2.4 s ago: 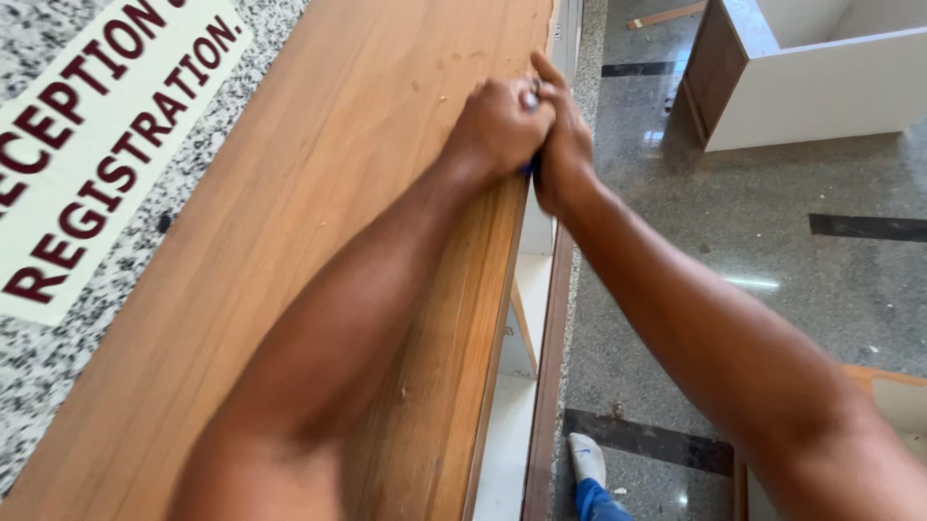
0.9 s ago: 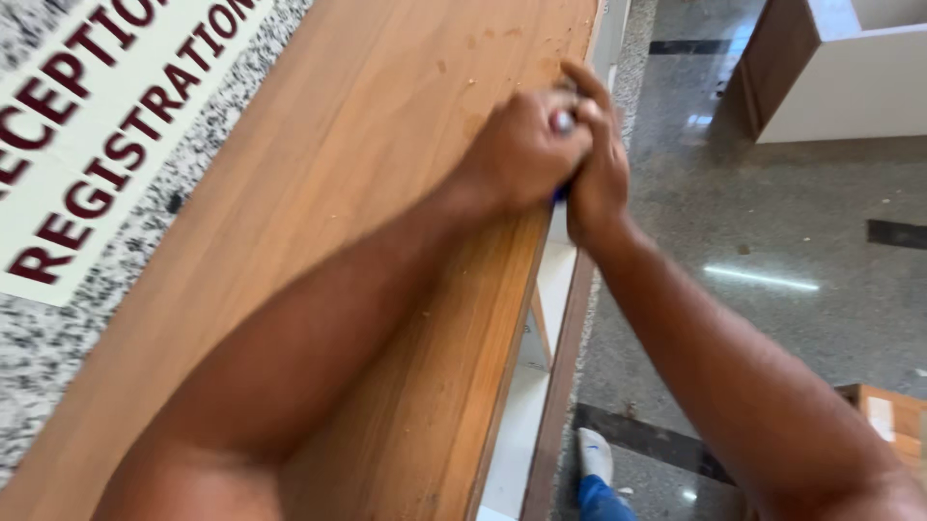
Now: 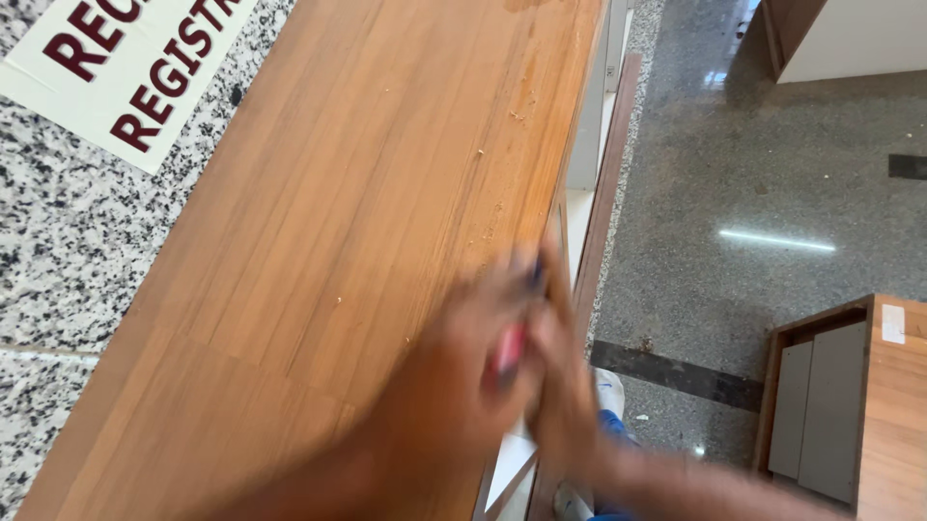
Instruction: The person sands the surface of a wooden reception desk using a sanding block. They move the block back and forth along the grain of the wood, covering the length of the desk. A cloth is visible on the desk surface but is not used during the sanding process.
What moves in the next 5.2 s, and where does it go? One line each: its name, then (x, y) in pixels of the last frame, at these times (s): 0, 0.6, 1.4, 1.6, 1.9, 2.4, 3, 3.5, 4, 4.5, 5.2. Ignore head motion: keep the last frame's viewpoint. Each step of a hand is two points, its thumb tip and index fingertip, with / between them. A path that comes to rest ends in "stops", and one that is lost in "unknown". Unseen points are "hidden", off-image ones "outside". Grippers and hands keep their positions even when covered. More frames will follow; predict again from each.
blue sanding block with red and grey handle: (511, 344) (465, 109) outside (511, 341) (493, 371) (522, 269) outside (504, 332) (367, 427) (533, 216) outside
left hand: (523, 361)/(527, 299) (465, 85)/(466, 101) outside/(496, 476) (526, 350)/(541, 274) (494, 397)/(521, 310) (541, 284)/(551, 215) outside/(470, 475) (535, 348)/(547, 261) (365, 444)/(384, 343) (535, 243)/(551, 181) outside
right hand: (543, 324)/(540, 248) (542, 310)/(512, 260) (504, 511)/(512, 400) (509, 337)/(513, 268) (539, 362)/(553, 269) (562, 265)/(574, 191) outside/(515, 457) (581, 404)/(530, 279) (497, 478)/(465, 432) (595, 138)/(575, 95) outside

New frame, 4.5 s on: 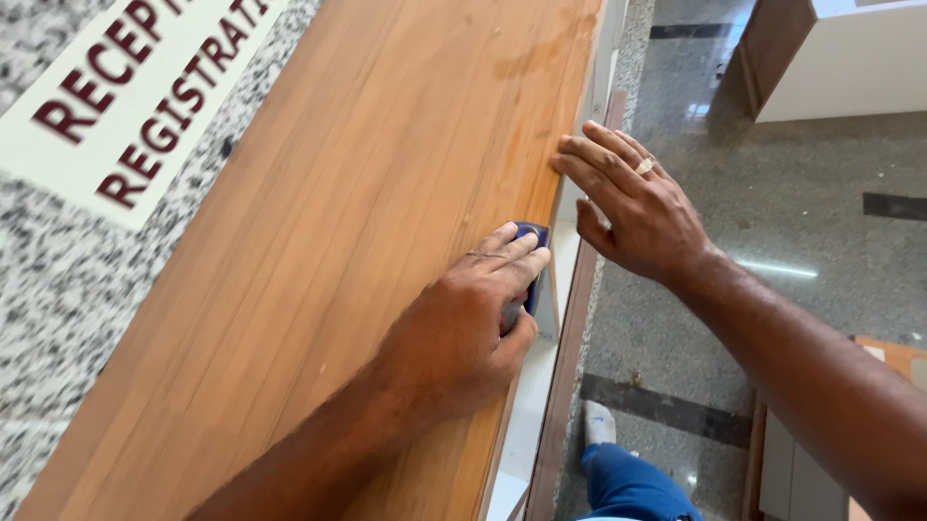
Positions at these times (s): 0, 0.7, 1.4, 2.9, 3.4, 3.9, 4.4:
blue sanding block with red and grey handle: (520, 287) (580, 64) outside outside (549, 179) outside (577, 85)
left hand: (522, 315)/(538, 251) (592, 47)/(600, 11) outside outside (567, 161)/(559, 120) outside (591, 73)/(582, 48)
right hand: (582, 198)/(562, 158) (602, 46)/(604, 8) outside outside (578, 161)/(551, 147) outside (605, 70)/(588, 40)

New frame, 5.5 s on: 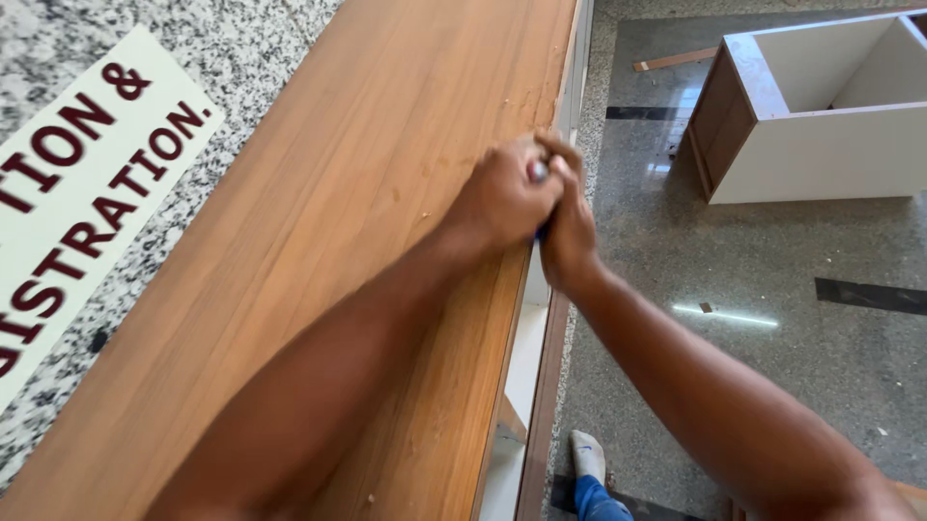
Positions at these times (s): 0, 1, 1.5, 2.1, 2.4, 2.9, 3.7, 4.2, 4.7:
blue sanding block with red and grey handle: (539, 188) (494, 378) (544, 145) (546, 141) (564, 30) (536, 199) (529, 220) (571, 38) (558, 80)
left hand: (552, 181)/(550, 168) (515, 361)/(522, 305) (557, 136)/(555, 130) (563, 130)/(566, 116) (576, 13)/(585, 6) (542, 200)/(547, 165) (542, 204)/(544, 162) (587, 22)/(579, 33) (577, 69)/(580, 64)
right hand: (563, 166)/(535, 145) (521, 353)/(503, 316) (564, 123)/(545, 102) (565, 119)/(550, 101) (583, 2)/outside (555, 179)/(536, 163) (548, 193)/(536, 181) (589, 15)/(567, 22) (571, 63)/(564, 49)

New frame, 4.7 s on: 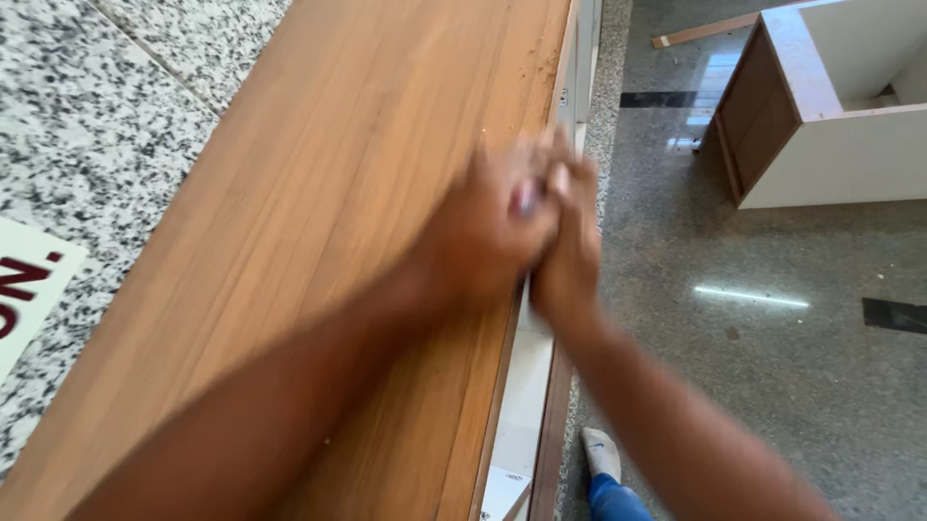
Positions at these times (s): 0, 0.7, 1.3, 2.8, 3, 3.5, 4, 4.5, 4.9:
blue sanding block with red and grey handle: (526, 205) (477, 440) (488, 363) (535, 109) (488, 138) (383, 366) outside outside (509, 326)
left hand: (551, 202)/(559, 180) (491, 441)/(506, 362) (502, 369)/(497, 294) (544, 95)/(547, 80) (477, 115)/(500, 93) (366, 356)/(399, 288) outside/(392, 486) outside/(459, 500) (520, 342)/(514, 307)
right hand: (544, 181)/(536, 152) (511, 389)/(493, 349) (518, 334)/(493, 300) (563, 85)/(555, 55) (521, 210)/(514, 154) outside (515, 392)/(497, 334) outside (553, 313)/(548, 225)

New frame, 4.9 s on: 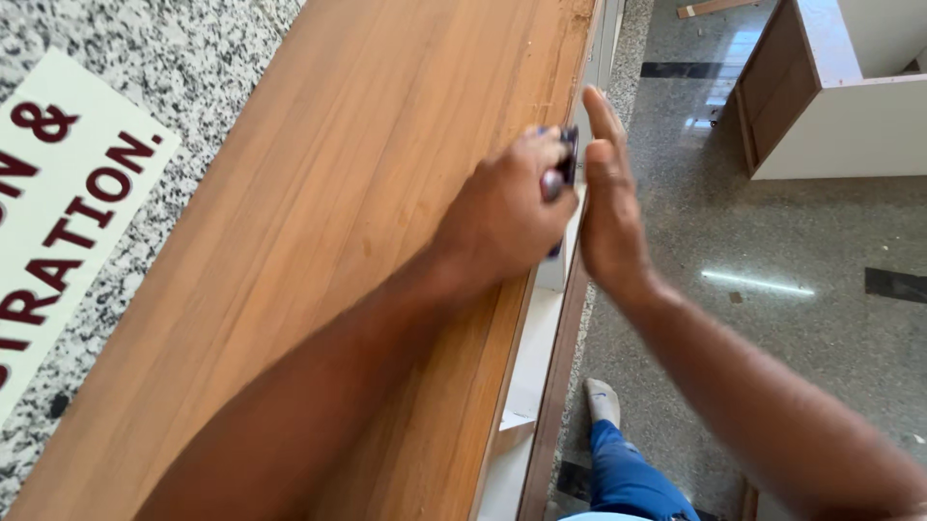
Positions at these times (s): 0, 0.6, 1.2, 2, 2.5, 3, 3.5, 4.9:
blue sanding block with red and grey handle: (556, 188) (561, 102) (559, 139) (557, 127) (586, 25) outside outside (582, 5)
left hand: (567, 196)/(559, 177) (576, 98)/(585, 67) (576, 131)/(585, 104) (571, 120)/(589, 90) (599, 1)/outside outside outside outside
right hand: (597, 167)/(591, 113) (590, 75)/(607, 38) (584, 108)/(593, 62) (582, 91)/(598, 40) outside outside outside outside

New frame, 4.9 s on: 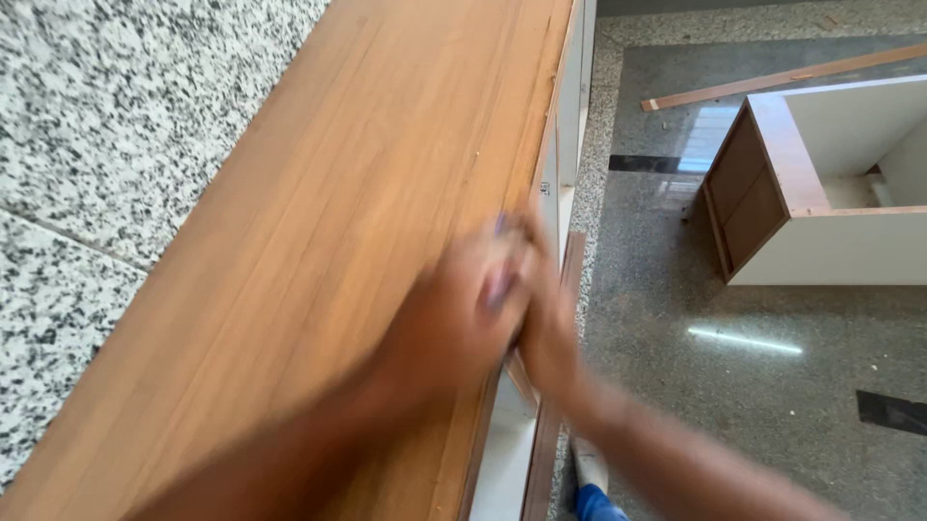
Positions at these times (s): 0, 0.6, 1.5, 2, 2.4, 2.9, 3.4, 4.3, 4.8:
blue sanding block with red and grey handle: (500, 287) (551, 54) (543, 70) (454, 484) (540, 105) (473, 336) (543, 82) (524, 166) (488, 325)
left hand: (513, 293)/(508, 261) (566, 41)/(572, 33) (558, 63)/(561, 59) (470, 459)/(478, 393) (549, 103)/(551, 103) (485, 328)/(486, 298) (553, 76)/(550, 79) (526, 171)/(527, 164) (497, 326)/(496, 281)
right hand: (520, 271)/(523, 221) (576, 26)/outside (573, 45)/(553, 25) (473, 440)/(465, 396) (561, 89)/(546, 67) (489, 299)/(512, 234) (561, 63)/(542, 63) (546, 136)/(535, 115) (507, 296)/(492, 266)

